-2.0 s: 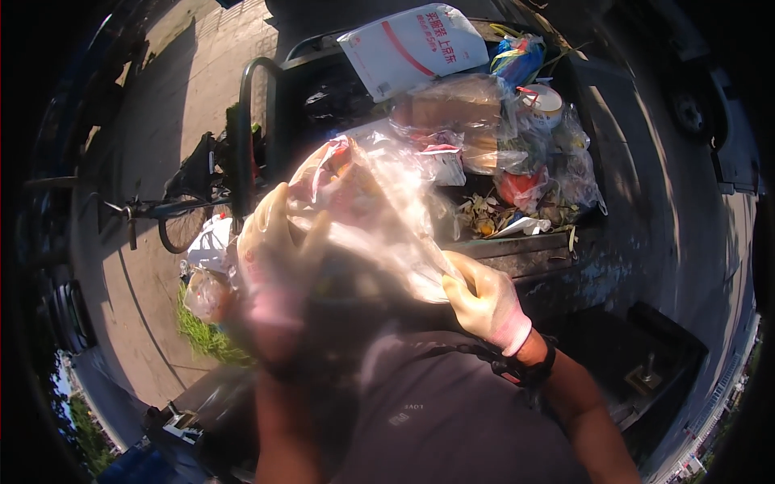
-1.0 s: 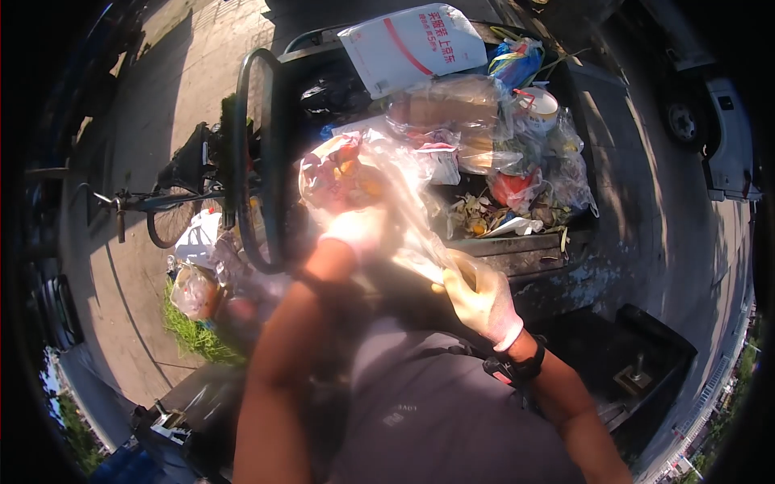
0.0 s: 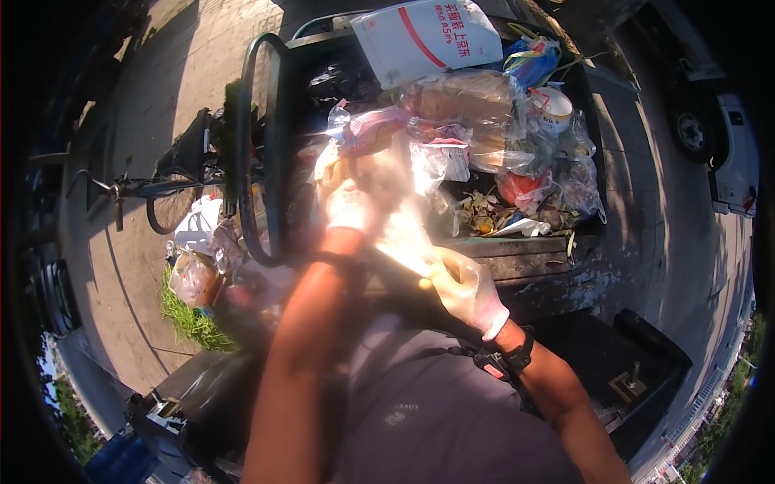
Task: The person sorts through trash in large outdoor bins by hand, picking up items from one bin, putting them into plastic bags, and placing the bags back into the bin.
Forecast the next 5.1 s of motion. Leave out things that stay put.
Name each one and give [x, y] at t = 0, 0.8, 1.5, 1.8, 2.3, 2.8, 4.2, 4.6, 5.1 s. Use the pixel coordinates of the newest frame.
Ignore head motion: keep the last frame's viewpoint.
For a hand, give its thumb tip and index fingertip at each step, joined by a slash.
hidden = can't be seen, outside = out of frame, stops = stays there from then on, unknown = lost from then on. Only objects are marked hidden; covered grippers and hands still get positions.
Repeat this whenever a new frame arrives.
stained white plastic bag: [394, 206] [383, 208] [375, 206] [373, 209] [377, 209] [369, 210] [393, 207] [378, 201] [372, 210]
clear round plastic container: hidden hidden [339, 195] [323, 198] [314, 244] [237, 301] hidden hidden hidden
small white bottle: hidden hidden [362, 188] [358, 184] [363, 178] [355, 181] hidden [328, 241] hidden
left hand: [381, 184]/[368, 173] [371, 181]/[362, 170] [313, 193]/[329, 183] [292, 216]/[296, 200] [274, 276]/[283, 264] [229, 313]/[224, 309] [386, 197]/[378, 175] [334, 269]/[319, 236] [238, 286]/[209, 287]
right hand: [433, 266]/[425, 254] [418, 261]/[412, 254] [427, 261]/[418, 251] [426, 264]/[418, 253] [433, 262]/[426, 255] [432, 268]/[425, 258] [452, 264]/[443, 258] [446, 259]/[440, 253] [439, 270]/[433, 271]

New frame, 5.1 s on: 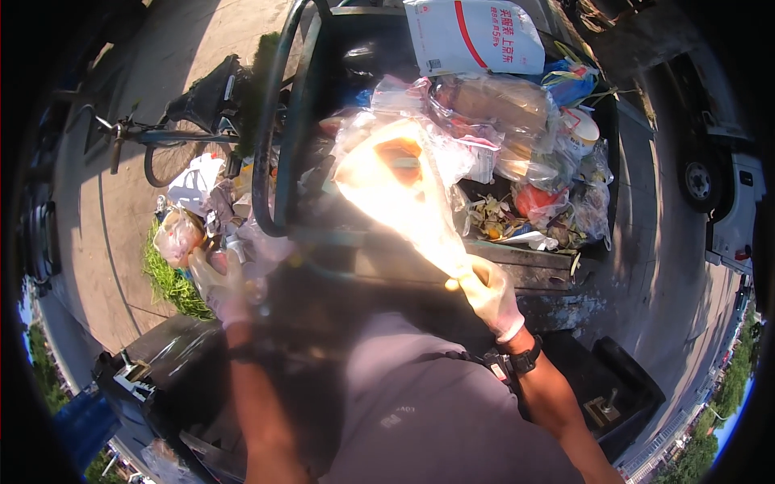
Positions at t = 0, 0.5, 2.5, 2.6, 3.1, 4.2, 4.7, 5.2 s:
stained white plastic bag: [400, 194] [413, 206] outside outside outside outside outside outside
left hand: [233, 252]/[200, 248] [340, 180]/[340, 184] outside outside outside outside outside outside
right hand: [461, 268]/[452, 267] [493, 300]/[480, 293] outside outside outside outside outside outside

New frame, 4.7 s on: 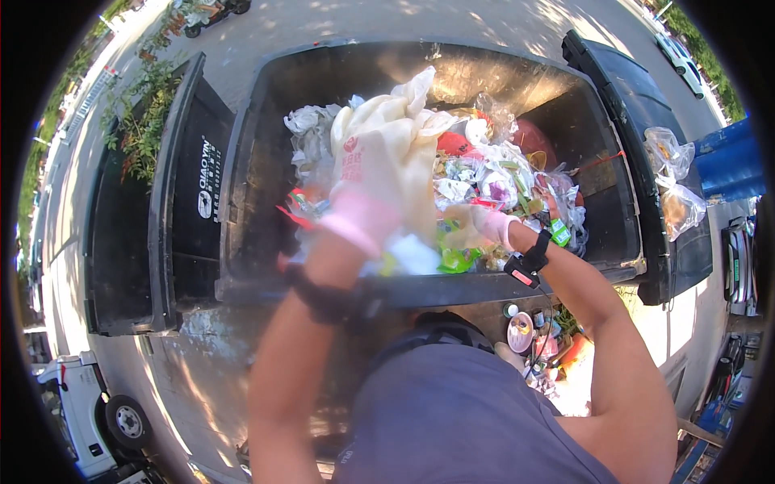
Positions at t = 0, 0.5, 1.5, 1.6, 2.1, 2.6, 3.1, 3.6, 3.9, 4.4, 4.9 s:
stained white plastic bag: [409, 151] [388, 154] [343, 152] [344, 149] [326, 166] [318, 171] [329, 156] [303, 178] [298, 184] [305, 200] [366, 170]
left hand: [426, 143]/[416, 133] [364, 93]/[351, 85] [231, 129]/[242, 131] [226, 137]/[236, 129] [214, 162]/[233, 150] [191, 153]/[205, 141] [337, 159]/[317, 118] [274, 181]/[274, 161] [291, 212]/[277, 188] [271, 225]/[265, 208] [225, 234]/[210, 227]
right hand: [443, 236]/[442, 227] [451, 232]/[460, 239] [481, 97]/[475, 113] [476, 95]/[467, 108] [436, 100]/[441, 109] [431, 94]/[429, 103] [339, 159]/[342, 157] [364, 175]/[359, 133] [347, 205]/[333, 147] [346, 181]/[344, 179] [388, 153]/[387, 154]

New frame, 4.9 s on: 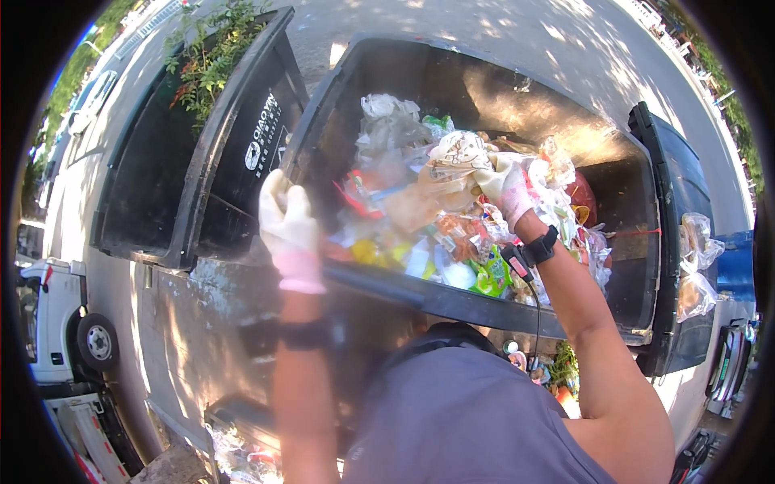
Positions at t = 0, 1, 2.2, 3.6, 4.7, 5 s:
crumpled translucent plastic wad: hidden [346, 222] outside outside [259, 407] [263, 417]
plastic bag with orange and black contents: hidden hidden hidden outside [251, 430] [254, 420]
left hand: [295, 188]/[279, 175] [295, 228]/[287, 209] outside outside [270, 410]/[278, 403] [276, 422]/[289, 424]
right hand: [473, 167]/[470, 167] [368, 228]/[360, 220] [154, 293]/[154, 293] outside [235, 406]/[234, 386] [246, 353]/[259, 350]

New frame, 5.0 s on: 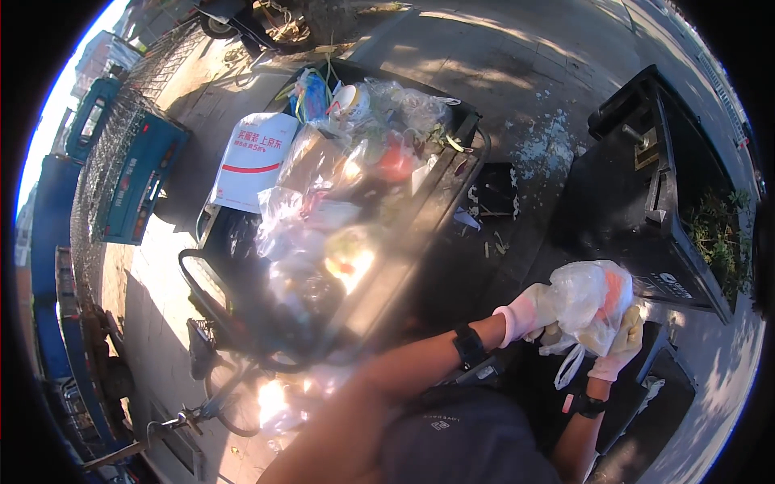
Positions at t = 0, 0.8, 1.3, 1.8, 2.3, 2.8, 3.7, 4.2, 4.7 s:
plastic bag with orange and black contents: [602, 309] [381, 195] [394, 199] [403, 195] [389, 203] [405, 216] [334, 215] stops
thin clear plastic bag: hidden hidden hidden hidden hidden hidden [350, 291] [273, 306] [291, 256]
left hand: [566, 308]/[559, 322] [290, 218]/[286, 218] [354, 235]/[355, 229] [308, 275]/[309, 268] [332, 289]/[338, 280] [325, 295]/[330, 279] [341, 299]/[345, 283] [268, 308]/[273, 305] [297, 254]/[292, 249]
right hand: [631, 310]/[620, 314] [536, 243]/[534, 235] [538, 257]/[538, 248] [528, 263]/[528, 254] [501, 270]/[502, 260] [460, 249]/[461, 246] [453, 247]/[465, 234] [445, 246]/[461, 231] [439, 248]/[446, 246]

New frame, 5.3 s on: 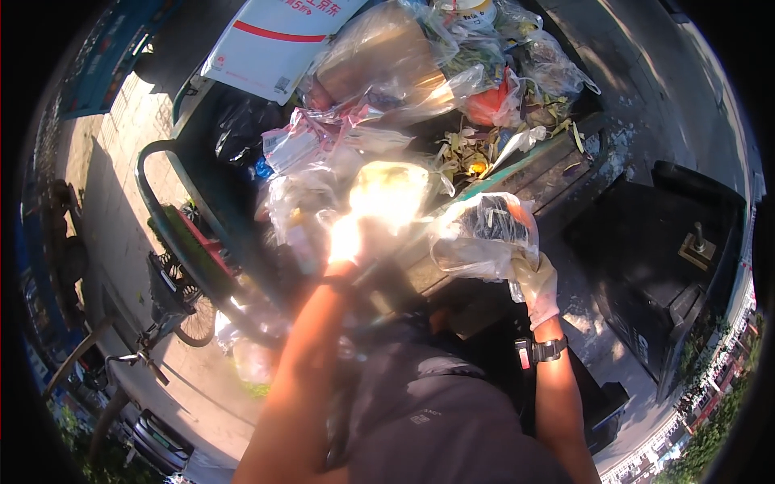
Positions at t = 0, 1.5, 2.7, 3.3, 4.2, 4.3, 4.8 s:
thin clear plastic bag: [351, 236] [462, 267] [454, 289] [438, 295] [552, 317] [604, 354] outside
translucent plastic bag with white label: [303, 206] [303, 206] [268, 166] [308, 192] [487, 310] [551, 344] [604, 480]
left hand: [377, 221]/[376, 220] [448, 281]/[454, 238] [244, 190]/[250, 190] [302, 224]/[303, 210] [475, 296]/[482, 299] [589, 361]/[592, 354] outside
right hand: [515, 255]/[519, 253] [447, 294]/[461, 252] [460, 283]/[462, 272] [453, 288]/[445, 270] [519, 319]/[521, 290] [589, 353]/[587, 323] outside

